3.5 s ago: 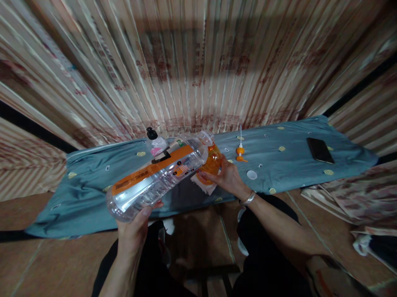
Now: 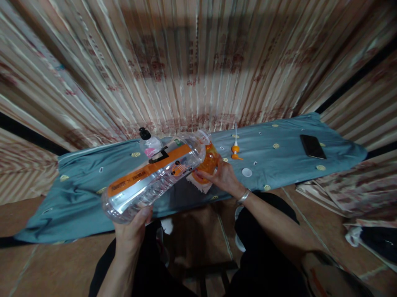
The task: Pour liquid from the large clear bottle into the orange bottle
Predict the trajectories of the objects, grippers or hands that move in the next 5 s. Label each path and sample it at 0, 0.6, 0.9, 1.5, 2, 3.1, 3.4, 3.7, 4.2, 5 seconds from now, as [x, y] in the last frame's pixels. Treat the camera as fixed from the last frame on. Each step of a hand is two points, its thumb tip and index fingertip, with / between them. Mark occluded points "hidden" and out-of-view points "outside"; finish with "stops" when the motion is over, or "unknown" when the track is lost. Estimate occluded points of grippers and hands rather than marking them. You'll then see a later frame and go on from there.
left hand: [152, 203]/[143, 204] [152, 203]/[143, 202] [152, 202]/[142, 196] [153, 201]/[143, 187] [151, 203]/[139, 183] [151, 203]/[142, 188] [151, 204]/[142, 189] [151, 203]/[143, 194] [152, 202]/[144, 200] [153, 203]/[145, 205]

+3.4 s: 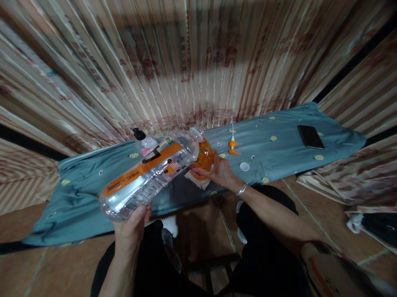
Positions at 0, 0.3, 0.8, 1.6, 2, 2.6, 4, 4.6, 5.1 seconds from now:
left hand: [147, 203]/[139, 189] [147, 202]/[140, 194] [148, 201]/[141, 200] [149, 202]/[142, 204] [148, 201]/[140, 202] [147, 202]/[134, 191] [149, 201]/[137, 200] [149, 201]/[138, 199] [149, 200]/[137, 191]

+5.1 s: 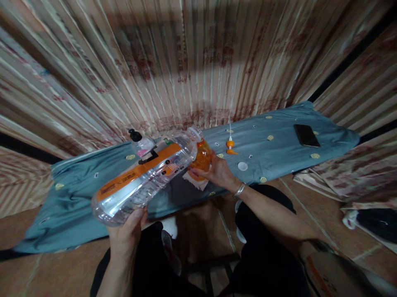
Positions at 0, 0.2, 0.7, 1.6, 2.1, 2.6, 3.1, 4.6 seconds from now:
left hand: [146, 203]/[134, 194] [145, 203]/[133, 194] [145, 204]/[136, 202] [145, 203]/[136, 202] [145, 204]/[133, 193] [147, 203]/[135, 188] stops
right hand: [192, 170]/[199, 153] [193, 170]/[200, 153] [193, 170]/[200, 152] [192, 171]/[199, 152] [191, 171]/[199, 150] [188, 169]/[206, 141] [188, 162]/[212, 141] [187, 166]/[209, 139]

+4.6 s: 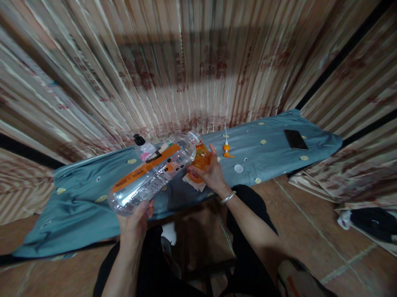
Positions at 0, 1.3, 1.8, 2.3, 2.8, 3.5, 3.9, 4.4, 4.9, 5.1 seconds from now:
large clear plastic bottle with orange label: [153, 175] [154, 176] [154, 176] [155, 175] [155, 176] [154, 176] [148, 178] [146, 179] [144, 179] [143, 180]
left hand: [150, 198]/[139, 188] [145, 200]/[142, 189] [156, 201]/[141, 181] [145, 198]/[140, 182] [144, 199]/[140, 181] [143, 199]/[138, 180] [134, 201]/[128, 185] unknown
right hand: [187, 168]/[207, 143] [189, 171]/[195, 151] [190, 170]/[197, 151] [190, 169]/[197, 152] [191, 167]/[197, 149] [189, 169]/[197, 153] stops

